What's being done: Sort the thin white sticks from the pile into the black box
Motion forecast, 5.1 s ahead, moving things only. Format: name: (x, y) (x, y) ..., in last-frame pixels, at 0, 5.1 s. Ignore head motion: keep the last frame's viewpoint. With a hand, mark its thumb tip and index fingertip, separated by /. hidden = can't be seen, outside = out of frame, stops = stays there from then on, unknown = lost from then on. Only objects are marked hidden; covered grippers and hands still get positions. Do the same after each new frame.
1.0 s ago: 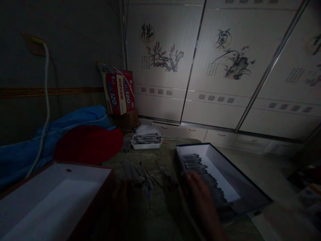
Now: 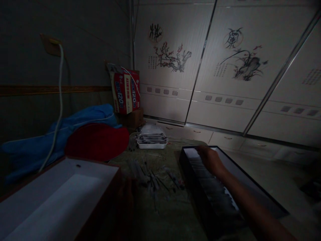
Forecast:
left hand: (130, 178)/(129, 175) (153, 184)/(153, 185)
right hand: (200, 154)/(194, 151) (167, 193)/(166, 191)

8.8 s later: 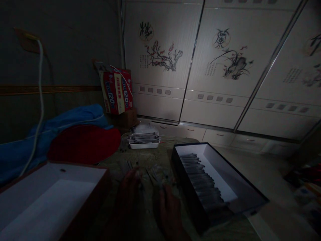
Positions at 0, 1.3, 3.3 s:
bunch of thin white sticks: (162, 186) (149, 192) (202, 164)
left hand: (138, 173)/(140, 169) (143, 177)/(146, 179) (119, 175)/(123, 175)
right hand: (162, 193)/(159, 189) (152, 201)/(149, 206) (206, 167)/(201, 166)

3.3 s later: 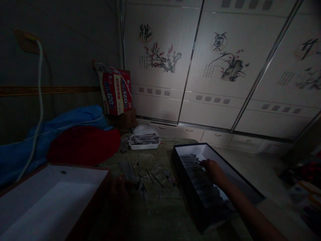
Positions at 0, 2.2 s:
left hand: (121, 176)/(124, 176) (136, 180)/(131, 174)
right hand: (205, 167)/(200, 166) (157, 190)/(151, 183)

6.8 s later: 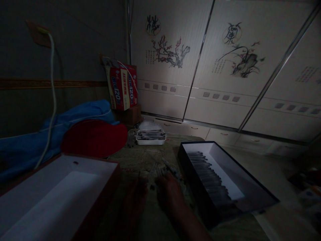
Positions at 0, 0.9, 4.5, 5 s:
left hand: (140, 181)/(140, 180) (147, 179)/(150, 176) (150, 180)/(151, 174) (151, 181)/(153, 180)
right hand: (164, 188)/(158, 187) (165, 194)/(164, 191) (167, 195)/(163, 201) (166, 196)/(162, 201)

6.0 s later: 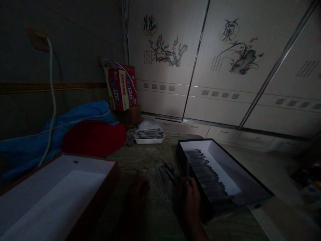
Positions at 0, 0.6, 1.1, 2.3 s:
bunch of thin white sticks: (187, 173) (184, 171) (179, 172) (158, 191)
left hand: (147, 185)/(150, 184) (163, 197)/(167, 199) (157, 194)/(162, 192) unknown
right hand: (187, 181)/(182, 180) (185, 181)/(180, 179) (182, 183)/(178, 178) (161, 196)/(159, 196)

